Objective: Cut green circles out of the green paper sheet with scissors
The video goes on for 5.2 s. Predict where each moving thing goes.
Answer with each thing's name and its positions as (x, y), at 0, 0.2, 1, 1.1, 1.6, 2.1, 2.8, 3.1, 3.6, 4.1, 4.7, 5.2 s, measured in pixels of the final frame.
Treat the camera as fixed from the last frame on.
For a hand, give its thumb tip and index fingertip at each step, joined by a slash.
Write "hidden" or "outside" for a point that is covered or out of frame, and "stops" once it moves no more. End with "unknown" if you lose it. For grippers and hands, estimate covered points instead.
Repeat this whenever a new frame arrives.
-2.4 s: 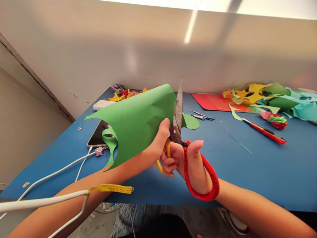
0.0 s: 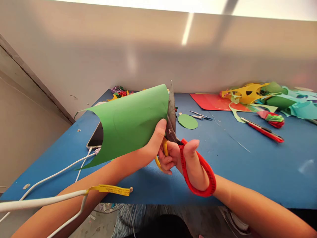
scissors with red and yellow handles: (173, 137) (173, 136) (171, 136) (170, 137) (175, 135) (176, 134) (174, 134) (173, 135) (177, 134) (177, 134) (178, 132) (168, 135)
green paper sheet: (134, 122) (133, 120) (127, 110) (127, 109) (134, 109) (135, 108) (130, 104) (129, 104) (144, 99) (143, 100) (142, 99) (141, 104)
right hand: (200, 138)/(163, 161) (201, 137)/(165, 160) (181, 136)/(167, 158) (183, 138)/(162, 159) (200, 137)/(153, 156) (203, 133)/(163, 154) (192, 134)/(172, 155) (183, 136)/(169, 154) (204, 132)/(157, 153) (198, 128)/(163, 152) (196, 128)/(170, 152) (174, 129)/(164, 154)

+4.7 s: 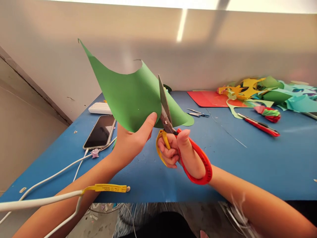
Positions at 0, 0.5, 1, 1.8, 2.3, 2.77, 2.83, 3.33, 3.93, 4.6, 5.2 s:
scissors with red and yellow handles: (171, 130) (162, 133) (161, 136) (165, 131) (195, 111) (189, 108) (190, 107) (178, 102) (183, 115) (177, 120) (197, 114)
green paper sheet: (134, 98) (133, 103) (126, 101) (70, 97) (76, 95) (80, 93) (80, 92) (134, 80) (128, 83) (141, 94) (144, 93)
left hand: (157, 115)/(147, 131) (156, 114)/(148, 130) (144, 114)/(136, 121) (105, 89)/(98, 103) (116, 115)/(109, 104) (116, 120)/(109, 100) (118, 117)/(108, 100) (146, 74)/(140, 74) (145, 90)/(140, 85) (155, 99)/(151, 95) unknown
right hand: (187, 126)/(165, 151) (167, 128)/(159, 153) (169, 126)/(156, 159) (158, 134)/(159, 149) (193, 113)/(197, 114) (186, 110)/(190, 108) (187, 108)/(191, 106) (186, 93)/(166, 124) (187, 107)/(174, 138) (179, 113)/(170, 138) (214, 98)/(194, 139)

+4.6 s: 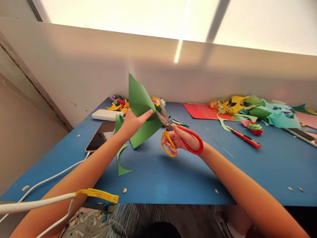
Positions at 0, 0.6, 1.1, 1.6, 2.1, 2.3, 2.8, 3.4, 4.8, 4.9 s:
scissors with red and yellow handles: (171, 129) (188, 125) (179, 133) (175, 129) (179, 129) (181, 130) (175, 128) (172, 132) (174, 129) (181, 124)
green paper sheet: (142, 106) (145, 105) (147, 105) (139, 107) (142, 111) (143, 110) (141, 107) (152, 110) (155, 113) (166, 108)
right hand: (173, 123)/(165, 145) (202, 112)/(185, 146) (188, 121)/(180, 154) (185, 119)/(171, 148) (190, 118)/(176, 149) (192, 120)/(180, 150) (187, 120)/(170, 148) (189, 127)/(159, 150) (180, 126)/(170, 142) (189, 121)/(174, 136)

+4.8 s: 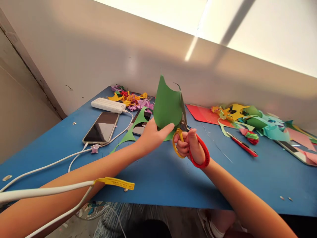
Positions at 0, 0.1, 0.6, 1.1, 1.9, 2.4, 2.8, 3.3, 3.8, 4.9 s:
scissors with red and yellow handles: (186, 130) (194, 125) (194, 126) (188, 131) (184, 136) (183, 137) (185, 137) (186, 137) stops
green paper sheet: (167, 109) (179, 105) (184, 108) (175, 108) (169, 107) (173, 107) (172, 108) (174, 108) (174, 108) (170, 108)
left hand: (176, 125)/(175, 120) (178, 131)/(174, 121) (183, 131)/(179, 128) (177, 118)/(171, 132) (165, 122)/(158, 129) (177, 118)/(168, 133) (180, 122)/(170, 134) stops
right hand: (195, 127)/(178, 142) (204, 123)/(183, 136) (205, 123)/(183, 137) (197, 128)/(176, 144) (208, 135)/(166, 150) (203, 137)/(165, 150) (208, 135)/(166, 150) (208, 135)/(167, 150) (207, 134)/(170, 150) (201, 134)/(175, 149)

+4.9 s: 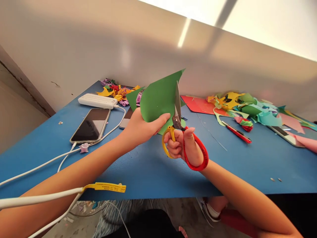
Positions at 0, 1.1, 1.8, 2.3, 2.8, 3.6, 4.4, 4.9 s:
green paper sheet: (159, 99) (158, 101) (161, 105) (161, 105) (159, 105) (160, 105) (159, 128) (159, 128)
left hand: (171, 115)/(159, 127) (160, 119)/(153, 128) (171, 115)/(161, 137) (171, 115)/(162, 138) (172, 115)/(163, 139) (172, 116)/(161, 134) (168, 119)/(156, 130) (169, 113)/(165, 117)
right hand: (193, 125)/(168, 142) (198, 132)/(155, 143) (193, 130)/(158, 145) (195, 131)/(164, 147) (196, 129)/(163, 146) (194, 129)/(161, 145) (189, 129)/(165, 144) (184, 128)/(169, 143)

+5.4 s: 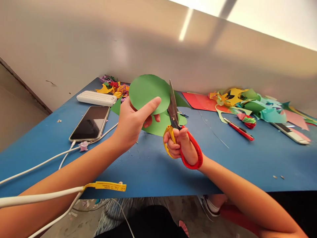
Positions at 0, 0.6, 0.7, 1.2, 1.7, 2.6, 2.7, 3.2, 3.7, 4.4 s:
scissors with red and yellow handles: (176, 126) (174, 130) (173, 129) (175, 132) (176, 132) (178, 130) (178, 130) (178, 129) (178, 129) (178, 118)
large green paper circle: (150, 95) (145, 96) (147, 96) (148, 98) (154, 105) (157, 106) (157, 106) (155, 104) (152, 101) (165, 126)
left hand: (164, 100)/(158, 104) (162, 104)/(158, 116) (162, 106)/(156, 119) (161, 112)/(156, 126) (166, 118)/(160, 133) (174, 116)/(167, 133) (173, 117)/(165, 132) (171, 116)/(162, 134) (166, 116)/(156, 129) (176, 141)/(167, 147)
right hand: (184, 126)/(167, 143) (185, 133)/(164, 147) (189, 137)/(159, 146) (201, 134)/(156, 150) (198, 132)/(158, 151) (200, 127)/(162, 148) (200, 127)/(164, 148) (202, 129)/(165, 147) (194, 129)/(171, 148) (167, 124)/(179, 130)

